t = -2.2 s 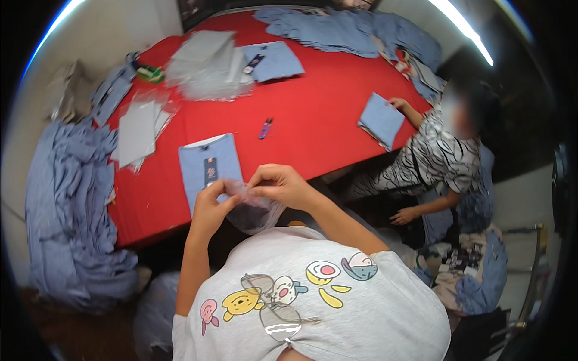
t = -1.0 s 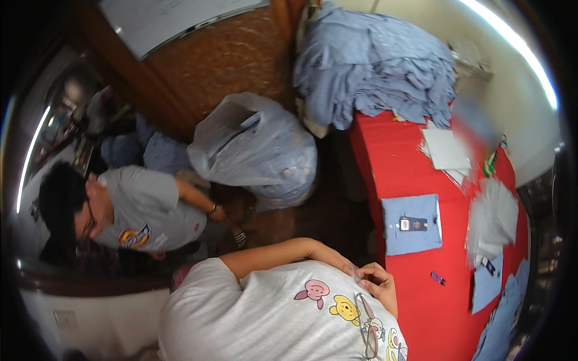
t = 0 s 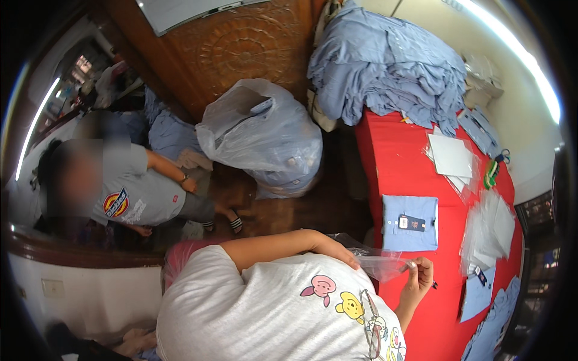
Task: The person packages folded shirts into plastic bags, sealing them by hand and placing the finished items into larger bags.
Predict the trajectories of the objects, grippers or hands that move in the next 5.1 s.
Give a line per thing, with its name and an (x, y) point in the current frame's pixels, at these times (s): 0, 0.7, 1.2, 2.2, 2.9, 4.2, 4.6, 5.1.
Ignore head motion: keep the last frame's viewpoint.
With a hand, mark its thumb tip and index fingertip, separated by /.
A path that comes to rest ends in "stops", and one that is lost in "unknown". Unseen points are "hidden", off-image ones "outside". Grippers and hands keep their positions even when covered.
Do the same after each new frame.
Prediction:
clear plastic bag: (372, 258) (383, 282) (394, 246) (373, 218) (367, 228) (375, 227) (369, 226) (379, 228)
left hand: (357, 268)/(356, 267) (364, 276)/(371, 277) (368, 236)/(375, 242) (363, 210)/(367, 215) (370, 207)/(369, 206) (385, 201)/(385, 200) (373, 195)/(373, 193) (390, 203)/(391, 200)
right hand: (412, 263)/(415, 262) (409, 278)/(416, 264) (409, 264)/(406, 262) (371, 230)/(378, 223) (366, 252)/(365, 252) (390, 251)/(392, 252) (378, 253)/(379, 252) (383, 261)/(387, 259)

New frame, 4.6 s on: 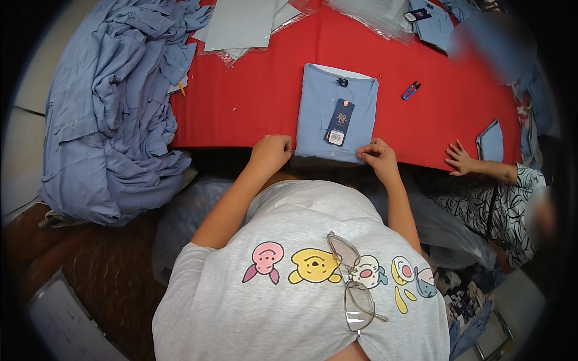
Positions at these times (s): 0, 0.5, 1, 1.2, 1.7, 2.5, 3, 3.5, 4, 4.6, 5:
clear plastic bag: (327, 164) (333, 152) (337, 153) (334, 156) (340, 152) (337, 149) (335, 140) (339, 136) (337, 139) (335, 133) (336, 125)
left hand: (287, 151)/(285, 151) (303, 133)/(299, 129) (306, 132)/(303, 126) (306, 133)/(305, 127) (295, 132)/(294, 126) (304, 121)/(300, 117) (304, 96)/(304, 91) (314, 110)/(310, 106) (312, 102)/(307, 97) (312, 91)/(306, 87) (315, 82)/(312, 81)
right hand: (360, 155)/(360, 153) (371, 149)/(370, 143) (374, 149)/(374, 148) (368, 164)/(368, 163) (364, 140)/(366, 138) (375, 132)/(375, 128) (374, 107)/(377, 107) (355, 78)/(356, 69) (355, 78)/(352, 73) (362, 129)/(365, 120) (369, 103)/(371, 100)

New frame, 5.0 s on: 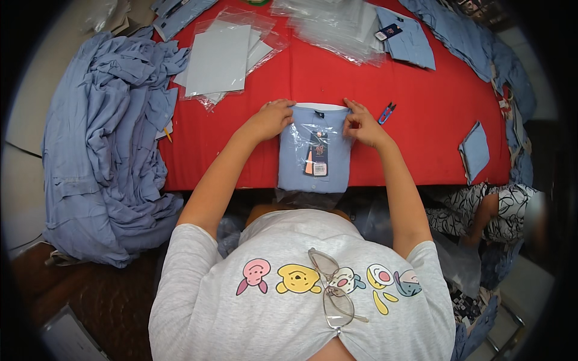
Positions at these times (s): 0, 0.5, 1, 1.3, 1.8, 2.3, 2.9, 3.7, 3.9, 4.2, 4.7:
clear plastic bag: (313, 163) (314, 153) (313, 154) (354, 123) (313, 122) (319, 112) (324, 112) (340, 105) stops
folded blue shirt with tag: (315, 148) (315, 149) (313, 150) (354, 113) (313, 127) (319, 106) (324, 102) (337, 94) stops
left hand: (293, 120)/(290, 118) (287, 90)/(281, 92) (302, 122)/(298, 119) (305, 127)/(308, 107) (302, 173)/(314, 154) (319, 138)/(323, 121) (295, 164)/(297, 159) (317, 104)/(326, 88) (316, 104)/(324, 88) (331, 44)/(339, 39) outside
right hand: (347, 134)/(349, 130) (345, 102)/(345, 104) (337, 139)/(337, 131) (391, 119)/(388, 105) (347, 175)/(349, 172) (335, 176)/(338, 180) (351, 149)/(357, 141) (309, 127)/(331, 104) (346, 138)/(365, 122) (363, 145)/(383, 133) (361, 144)/(382, 133)

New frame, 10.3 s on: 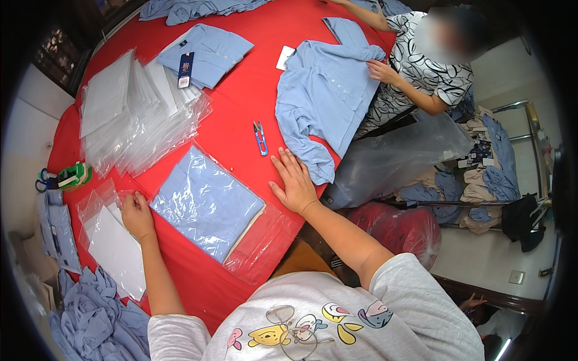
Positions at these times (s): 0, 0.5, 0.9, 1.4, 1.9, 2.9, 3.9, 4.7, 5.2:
clear plastic bag: (219, 213) (219, 213) (219, 213) (219, 213) (217, 210) (230, 208) (232, 215) (239, 212) (239, 213)
folded blue shirt with tag: (208, 204) (208, 204) (208, 204) (208, 204) (205, 200) (222, 203) (225, 210) (233, 210) (234, 209)
left hand: (138, 192)/(137, 203) (137, 191)/(135, 199) (135, 190)/(133, 198) (139, 194)/(138, 199) (242, 236)/(226, 207) (272, 251)/(248, 232) (261, 278)/(255, 262) (248, 220)/(236, 199) (258, 220)/(246, 199)

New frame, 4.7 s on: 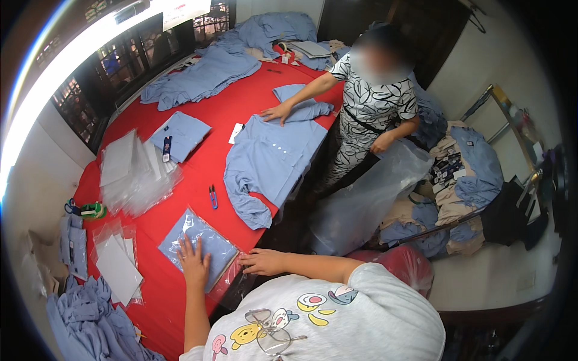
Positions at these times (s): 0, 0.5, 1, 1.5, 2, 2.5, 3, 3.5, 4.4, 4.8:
left hand: (207, 257)/(197, 240) (216, 258)/(205, 241) (227, 305)/(214, 287) (218, 300)/(213, 291) (224, 297)/(216, 283) (213, 290)/(214, 284) (197, 273)/(204, 276) (193, 276)/(189, 280) (201, 251)/(190, 236) (199, 251)/(190, 237)
right hand: (255, 276)/(245, 272) (255, 277)/(242, 273) (241, 264)/(240, 262) (238, 257)/(234, 259) (242, 264)/(239, 263) (245, 265)/(240, 261) (229, 240)/(230, 245) (224, 243)/(230, 239) (207, 256)/(195, 235) (206, 257)/(195, 236)

